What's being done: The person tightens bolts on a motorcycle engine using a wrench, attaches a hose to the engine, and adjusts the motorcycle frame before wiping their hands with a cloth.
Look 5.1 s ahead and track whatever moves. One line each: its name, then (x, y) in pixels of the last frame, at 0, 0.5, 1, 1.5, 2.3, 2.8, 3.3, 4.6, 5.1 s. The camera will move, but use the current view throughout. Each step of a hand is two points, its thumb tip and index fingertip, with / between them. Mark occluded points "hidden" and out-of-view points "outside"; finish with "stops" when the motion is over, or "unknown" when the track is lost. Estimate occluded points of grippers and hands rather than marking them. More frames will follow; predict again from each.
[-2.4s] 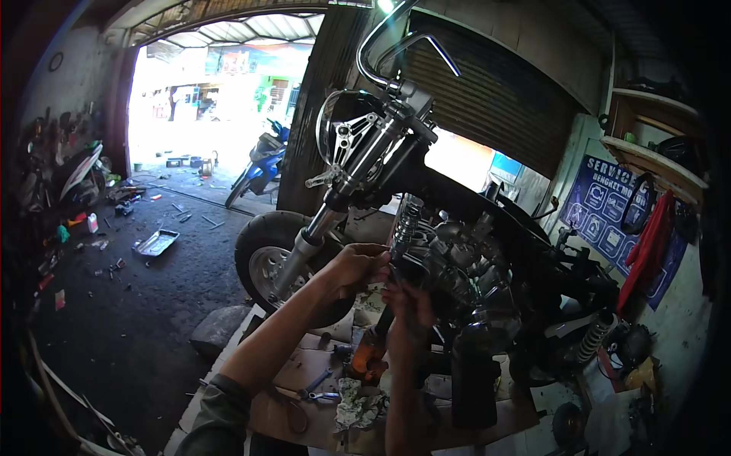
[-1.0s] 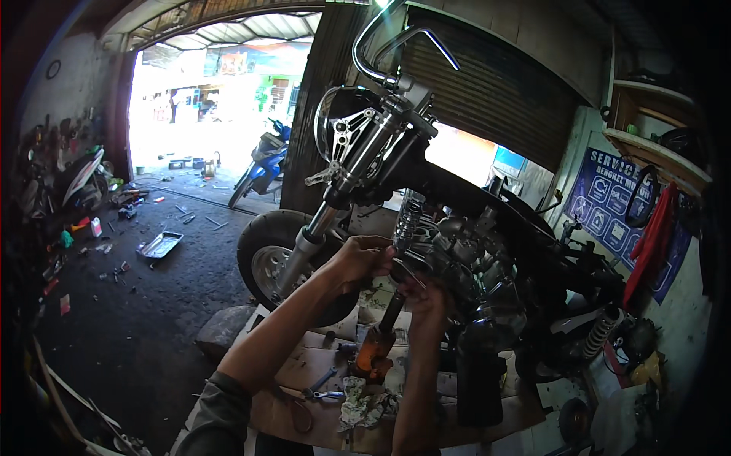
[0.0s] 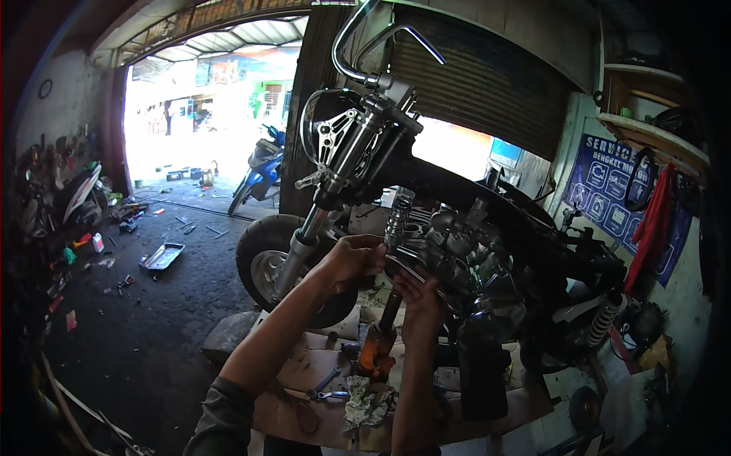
long silver wrench: (408, 269) (369, 296) (409, 272) (369, 302) (412, 277) (372, 300) (407, 280) (384, 293) (384, 335)
left hand: (383, 248)/(383, 247) (384, 250)/(381, 246) (384, 251)/(384, 247) (381, 251)/(383, 244) (387, 248)/(386, 245) (385, 246)/(383, 244) (384, 246)/(385, 244) (382, 245)/(379, 241) (364, 313)/(366, 305)
right hand: (436, 278)/(419, 267) (357, 296)/(376, 281) (436, 284)/(420, 271) (351, 299)/(373, 283) (438, 291)/(420, 277) (361, 298)/(377, 281) (421, 302)/(413, 282) (368, 309)/(387, 288) (401, 351)/(398, 345)

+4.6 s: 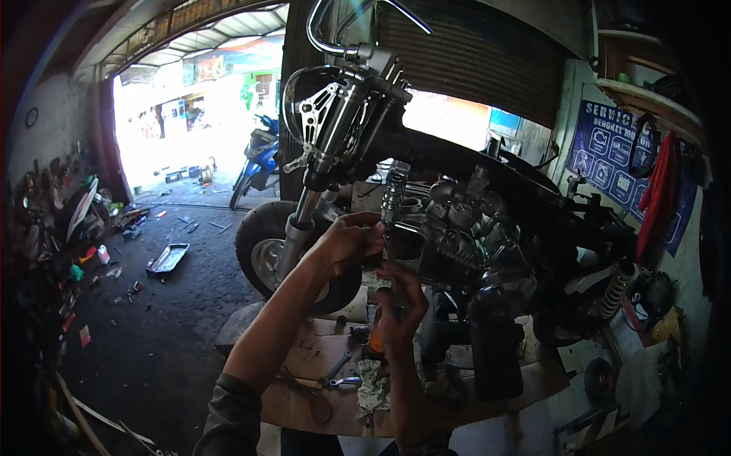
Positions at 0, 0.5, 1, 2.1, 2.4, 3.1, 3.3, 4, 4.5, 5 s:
long silver wrench: (385, 274) (389, 318) (325, 366) (330, 371) stops
dirty cloth rag: (373, 388) (373, 388) (373, 388) (418, 392) (419, 412) (430, 379) (428, 379) (425, 385) stops
left hand: (381, 223)/(378, 218) (368, 296)/(370, 287) (316, 353)/(313, 343) (405, 404)/(405, 398) (416, 430)/(420, 421) (410, 423)/(413, 400) (408, 427)/(415, 403) outside/(369, 455) outside outside/(420, 39)
right hand: (371, 291)/(389, 268) (408, 332)/(405, 327) (342, 388)/(347, 376) (401, 399)/(402, 391) (433, 400)/(431, 401) (416, 402)/(424, 389) (416, 404)/(423, 387) outside unknown

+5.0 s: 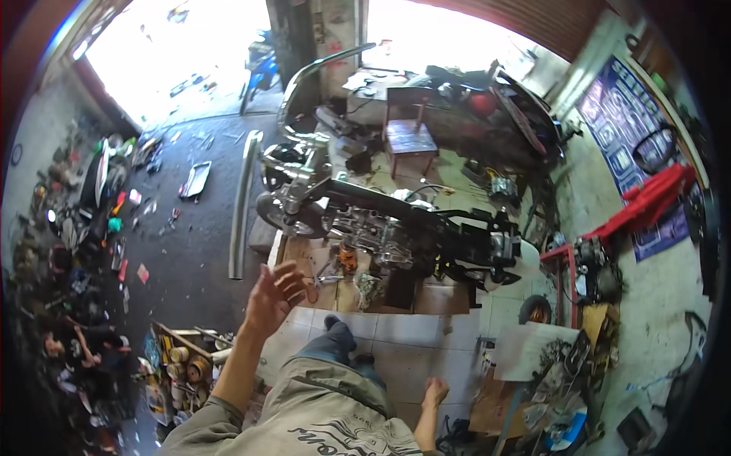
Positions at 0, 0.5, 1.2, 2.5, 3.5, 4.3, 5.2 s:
left hand: (262, 266)/(294, 266) (231, 246)/(260, 232) (229, 248)/(217, 241) (480, 282)/(474, 265) (514, 270)/(508, 258) (500, 246)/(493, 247) (488, 246)/(486, 253)
right hand: (435, 379)/(431, 379) (405, 240)/(404, 234) (394, 217)/(385, 202) (552, 296)/(551, 294) (560, 302)/(557, 301) (572, 225)/(569, 225) (531, 162)/(528, 163)

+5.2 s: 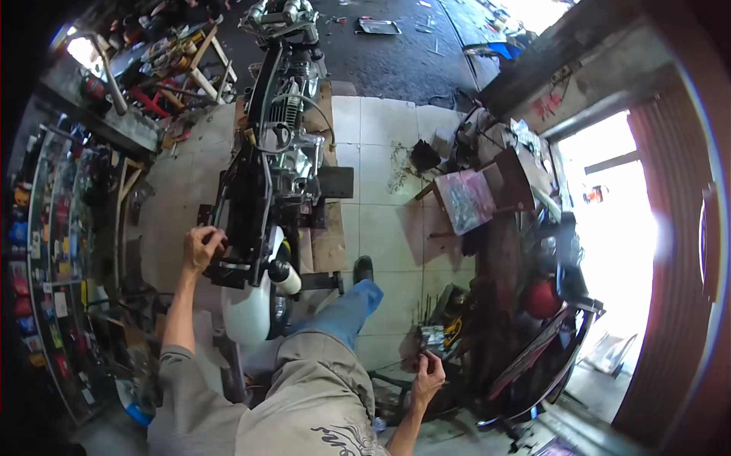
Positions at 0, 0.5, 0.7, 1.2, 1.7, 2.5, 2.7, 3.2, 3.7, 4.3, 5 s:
left hand: (222, 232)/(223, 236) (220, 213)/(221, 212) (251, 224)/(253, 221) (368, 179)/(364, 180) (373, 168)/(367, 170) (439, 196)/(435, 198) (427, 205)/(422, 207) (378, 194)/(378, 192) (310, 180)/(304, 169) (308, 176)/(305, 167) (308, 174)/(305, 164)
right hand: (426, 356)/(426, 352) (486, 244)/(483, 242) (459, 187)/(455, 185) (404, 101)/(401, 105) (343, 110)/(339, 115) (320, 161)/(314, 159) (311, 155)/(310, 160) (315, 156)/(310, 152) (318, 157)/(316, 160) (321, 154)/(312, 156) (328, 158)/(320, 157)

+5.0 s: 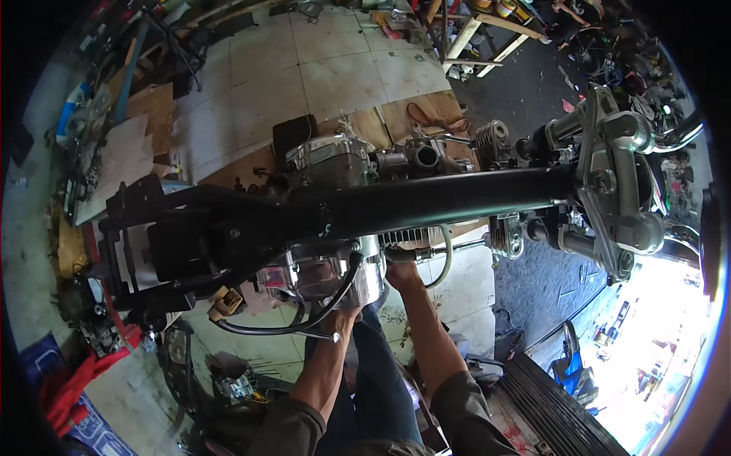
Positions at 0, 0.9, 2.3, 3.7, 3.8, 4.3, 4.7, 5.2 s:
chrome oil hose with banjo end: hidden hidden (409, 225) (415, 225) (412, 223) (413, 217) (404, 212) (398, 207)
left hand: (327, 274)/(345, 261) (321, 277)/(336, 266) (363, 321)/(357, 276) (358, 300)/(357, 279) (360, 298)/(361, 280) (396, 302)/(398, 286) (420, 208)/(423, 200) (415, 204)/(418, 193)
right hand: (383, 262)/(381, 250) (376, 249)/(373, 250) (435, 225)/(432, 222) (457, 215)/(449, 213) (455, 214)/(450, 210) (455, 214)/(450, 202) (449, 208)/(448, 197) (464, 218)/(463, 211)

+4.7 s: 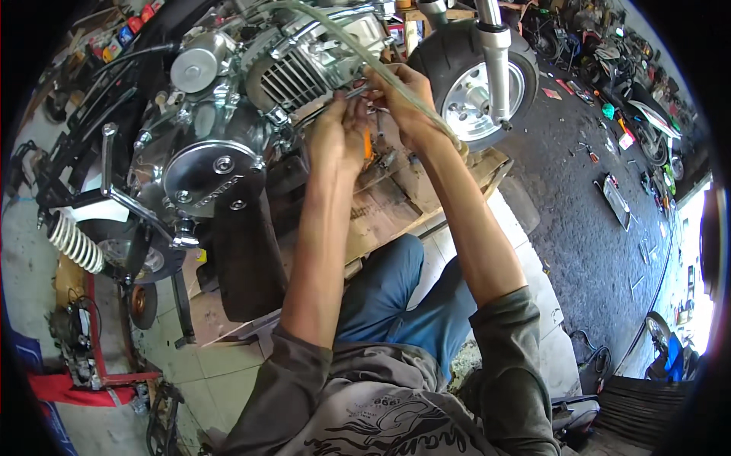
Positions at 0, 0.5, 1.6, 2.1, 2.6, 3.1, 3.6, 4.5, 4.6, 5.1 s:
short open-end wrench: hidden hidden hidden hidden hidden hidden hidden (403, 150) (404, 141) (430, 98)
chrome oil hose with banjo end: (320, 109) (316, 114) (331, 155) (324, 158) (323, 153) (315, 142) (314, 142) (319, 130) (322, 128) (335, 112)
left hand: (338, 96)/(340, 90) (333, 99)/(339, 94) (347, 165)/(344, 149) (348, 172)/(342, 155) (349, 163)/(347, 147) (331, 156)/(336, 140) (335, 156)/(337, 141) (341, 132)/(348, 122) (346, 126)/(352, 118) (361, 98)/(365, 94)
right hand: (366, 70)/(369, 74) (414, 98)/(407, 92) (383, 147)/(386, 141) (392, 128)/(395, 126) (382, 126)/(386, 120) (371, 124)/(379, 119) (371, 121)/(383, 119) (396, 159)/(390, 150) (395, 151)/(389, 143) (400, 96)/(402, 92)

